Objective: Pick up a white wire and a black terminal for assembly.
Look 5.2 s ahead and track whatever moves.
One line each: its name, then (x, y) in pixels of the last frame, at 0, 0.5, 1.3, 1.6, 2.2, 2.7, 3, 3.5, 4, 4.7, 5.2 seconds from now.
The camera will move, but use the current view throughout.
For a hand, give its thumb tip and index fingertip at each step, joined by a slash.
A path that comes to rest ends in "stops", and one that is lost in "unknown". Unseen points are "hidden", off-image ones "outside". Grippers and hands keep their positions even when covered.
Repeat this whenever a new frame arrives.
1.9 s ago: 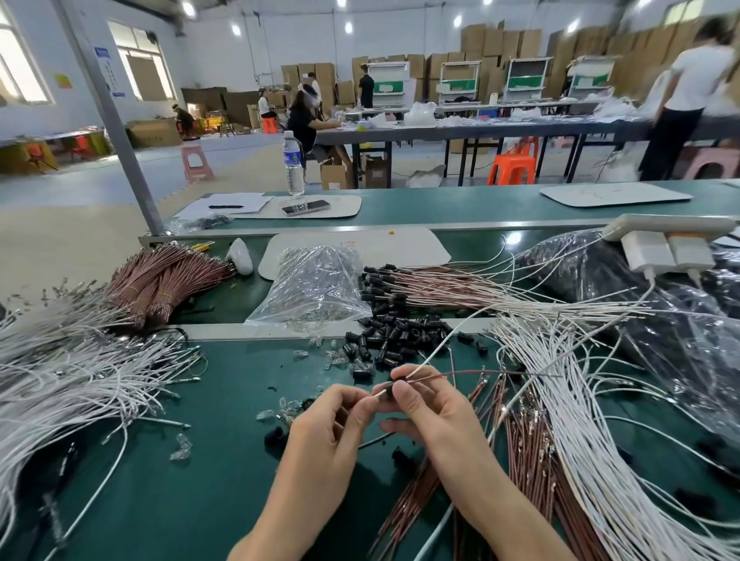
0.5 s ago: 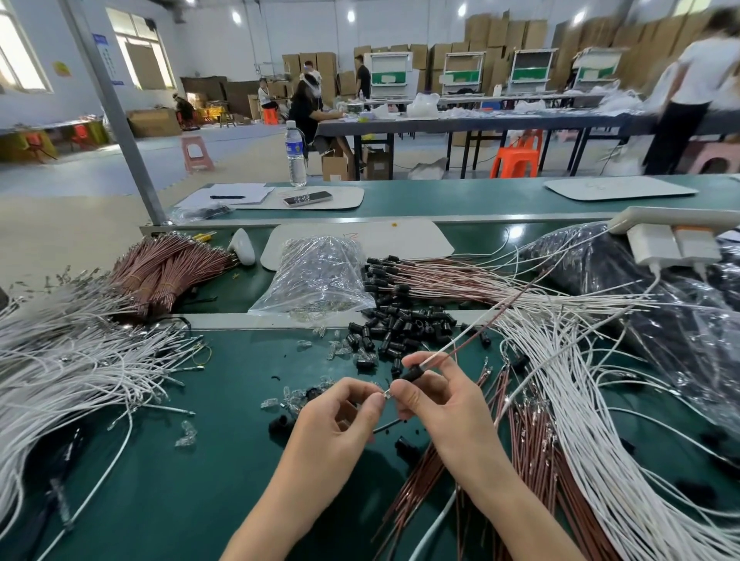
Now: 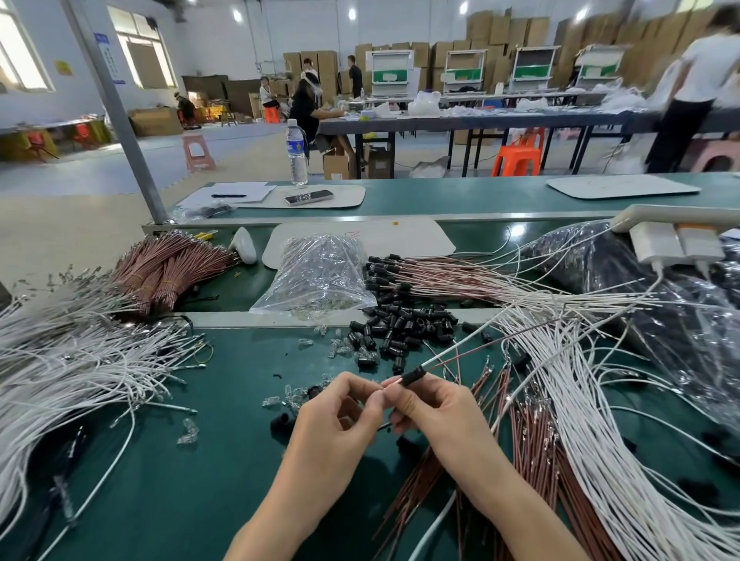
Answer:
black terminal with white and brown wires: (413, 376) (417, 378) (446, 361) (441, 363) (425, 370) (426, 369) (425, 371) (426, 370) (419, 378) (401, 377) (397, 376)
small clear plastic insert: hidden hidden hidden (347, 363) (382, 380) (384, 379) (385, 380) (386, 383) (382, 389) (371, 393) (374, 388)
left hand: (385, 395)/(386, 399) (393, 400)/(385, 401) (275, 399)/(282, 396) (347, 379)/(355, 357) (378, 387)/(377, 373) (378, 389)/(378, 375) (379, 388)/(379, 375) (382, 395)/(384, 383) (377, 399)/(381, 385) (378, 402)/(376, 391) (374, 397)/(376, 391)
right hand: (386, 389)/(378, 389) (388, 387)/(379, 387) (420, 367)/(407, 373) (416, 370)/(401, 374) (400, 378)/(383, 380) (402, 376)/(385, 382) (398, 377)/(382, 384) (398, 379)/(386, 382) (388, 384)/(379, 390) (385, 386)/(371, 389) (409, 367)/(385, 365)

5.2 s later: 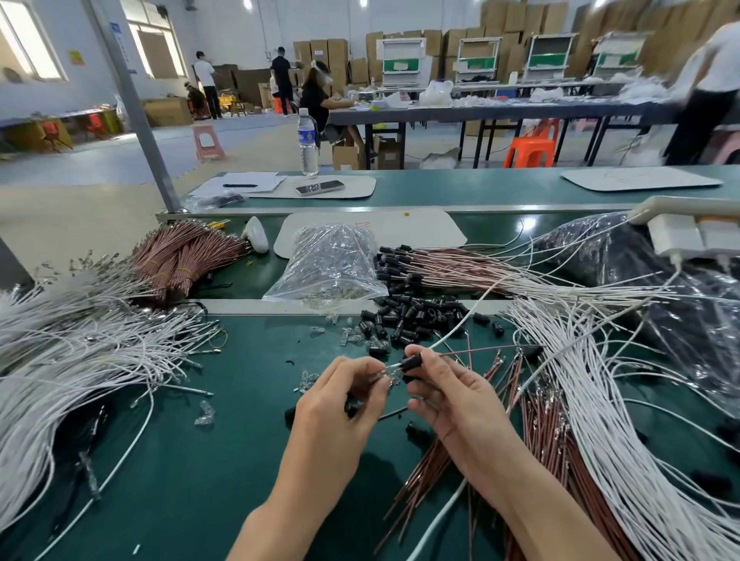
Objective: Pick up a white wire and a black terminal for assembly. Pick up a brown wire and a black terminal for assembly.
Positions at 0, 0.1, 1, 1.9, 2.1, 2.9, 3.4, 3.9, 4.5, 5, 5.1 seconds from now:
black terminal with white and brown wires: (410, 363) (409, 364) (389, 379) (358, 379) (357, 381) (328, 224) (412, 257) hidden hidden hidden hidden
brown wire: hidden hidden hidden hidden hidden hidden hidden hidden (350, 334) (333, 348) (313, 357)
left hand: (387, 384)/(389, 377) (387, 384)/(388, 376) (401, 388)/(396, 369) (376, 370)/(373, 384) (370, 377)/(366, 395) (324, 230)/(336, 237) (453, 326)/(437, 347) (505, 417)/(493, 428) (334, 325)/(338, 323) (349, 339)/(357, 349) (357, 341)/(365, 353)
right hand: (422, 355)/(398, 353) (422, 356)/(398, 354) (405, 371)/(402, 363) (401, 375)/(385, 374) (401, 373)/(385, 380) (514, 191)/(483, 192) (495, 286)/(499, 265) (539, 316)/(535, 288) (454, 323)/(445, 309) (409, 369)/(406, 356) (423, 348)/(420, 338)

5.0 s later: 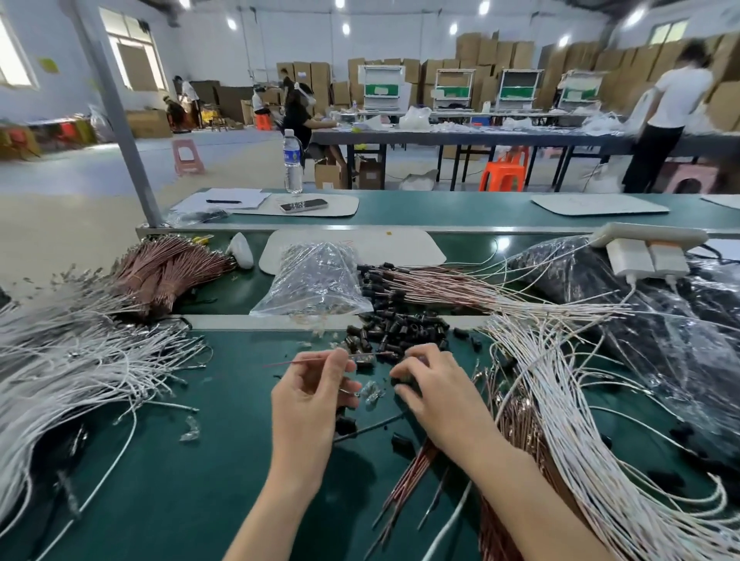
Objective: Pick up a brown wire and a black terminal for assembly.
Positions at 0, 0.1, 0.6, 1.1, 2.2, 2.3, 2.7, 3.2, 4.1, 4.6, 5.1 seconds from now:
brown wire: (324, 360) (304, 368) (311, 372) (307, 380) (314, 378) (310, 380) (330, 378) (397, 357) (657, 369) (593, 328) (478, 343)
black terminal: hidden (413, 358) (406, 358) (401, 360) (411, 362) (408, 362) (400, 367) (414, 355) (618, 372) (567, 336) (473, 344)
white wire: hidden hidden hidden hidden hidden hidden hidden hidden (533, 355) (463, 296) (348, 357)
left hand: (339, 351)/(346, 360) (347, 353)/(354, 364) (369, 367)/(369, 368) (362, 366)/(366, 361) (369, 371)/(368, 362) (369, 371)/(370, 364) (376, 370)/(373, 360) (352, 363)/(360, 366) (511, 354)/(515, 362) (381, 212)/(391, 226) (341, 354)/(331, 326)
right hand: (394, 380)/(391, 368) (407, 360)/(405, 350) (416, 360)/(405, 349) (408, 362)/(401, 356) (417, 363)/(402, 368) (415, 365)/(400, 369) (409, 363)/(400, 361) (423, 356)/(417, 347) (627, 369)/(614, 355) (574, 335)/(565, 320) (477, 346)/(467, 330)

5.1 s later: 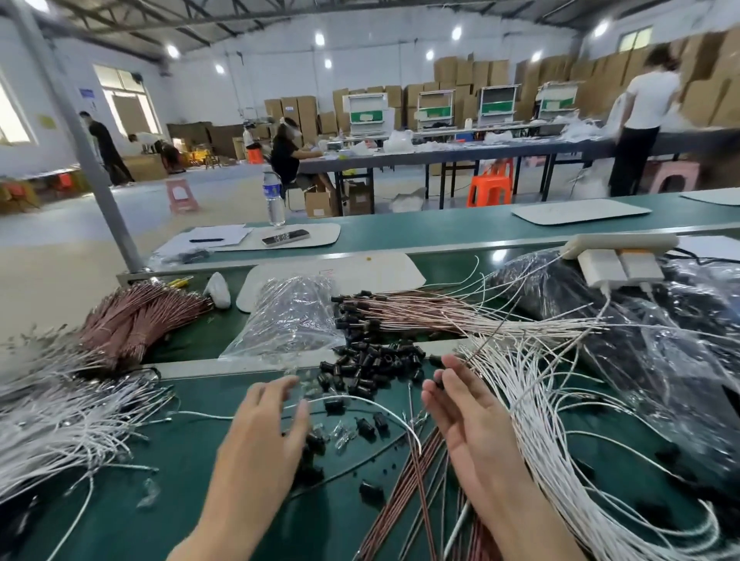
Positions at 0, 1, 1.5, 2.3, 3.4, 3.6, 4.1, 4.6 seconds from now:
brown wire: (445, 376) (418, 397) (421, 398) (419, 397) (403, 405) (404, 406) (394, 409) (401, 404)
black terminal: (441, 377) (423, 391) (425, 397) (418, 400) (401, 406) (398, 411) stops
white wire: (312, 401) (291, 453) (294, 451) (286, 449) (286, 466) stops
left hand: (303, 400)/(295, 370) (381, 432)/(382, 432) (389, 437)/(391, 437) (378, 436)/(376, 439) (386, 445)/(372, 448) (390, 436)/(381, 439) (390, 443)/(373, 456) (385, 436)/(381, 440)
right hand: (444, 380)/(434, 362) (427, 393)/(412, 375) (426, 394)/(410, 384) (418, 399)/(403, 384) (405, 410)/(390, 391) (396, 417)/(382, 397) (388, 425)/(380, 406) (393, 424)/(381, 399)

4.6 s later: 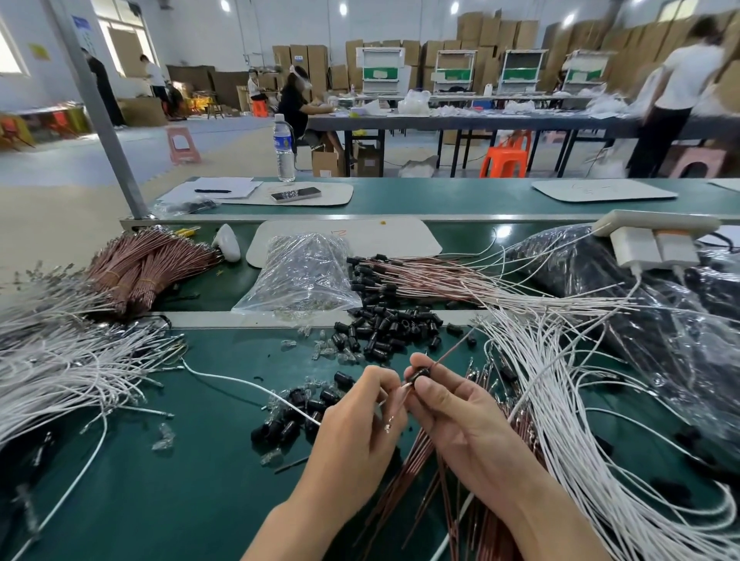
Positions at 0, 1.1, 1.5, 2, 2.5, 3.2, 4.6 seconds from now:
brown wire: (428, 369) (436, 368) (460, 357) (457, 361) (462, 370) (465, 376) (394, 334)
black terminal: (420, 376) (420, 381) (439, 365) (433, 369) (424, 374) (403, 388) (303, 339)
white wire: (312, 420) (308, 413) (312, 396) (309, 396) (303, 397) (309, 401) (436, 310)
left hand: (411, 400)/(404, 404) (427, 414)/(418, 376) (396, 390)/(396, 384) (396, 380)/(390, 385) (388, 385)/(388, 389) (409, 395)/(404, 373) (296, 341)/(304, 334)
right hand: (418, 388)/(406, 363) (429, 367)/(414, 365) (452, 359)/(438, 350) (448, 361)/(431, 351) (440, 367)/(420, 360) (417, 381)/(406, 373) (620, 339)/(580, 322)

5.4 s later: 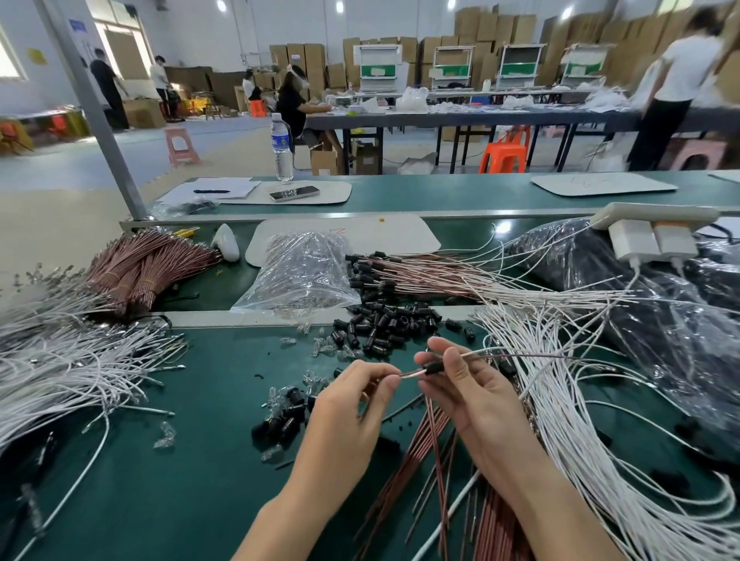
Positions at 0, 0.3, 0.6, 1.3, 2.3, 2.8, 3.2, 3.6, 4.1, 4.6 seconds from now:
brown wire: (503, 355) (504, 359) (502, 355) (506, 356) (490, 351) (496, 351) (490, 349) (491, 344) (496, 345) (483, 344)
white wire: (491, 349) (492, 349) (490, 349) (486, 344) (484, 342) (485, 342) (484, 341) (483, 339) (483, 339) (478, 342)
left hand: (396, 382)/(404, 376) (401, 380)/(407, 377) (388, 371)/(397, 377) (395, 377)/(407, 379) (396, 384)/(405, 385) (399, 378)/(406, 387) (403, 386)/(409, 390) stops
right hand: (447, 348)/(427, 341) (420, 371)/(412, 355) (419, 373)/(414, 350) (419, 371)/(419, 349) (413, 375)/(413, 348) (413, 370)/(417, 347) (413, 370)/(417, 347) (414, 370)/(417, 349) (415, 370)/(417, 349) (408, 373)/(412, 356)

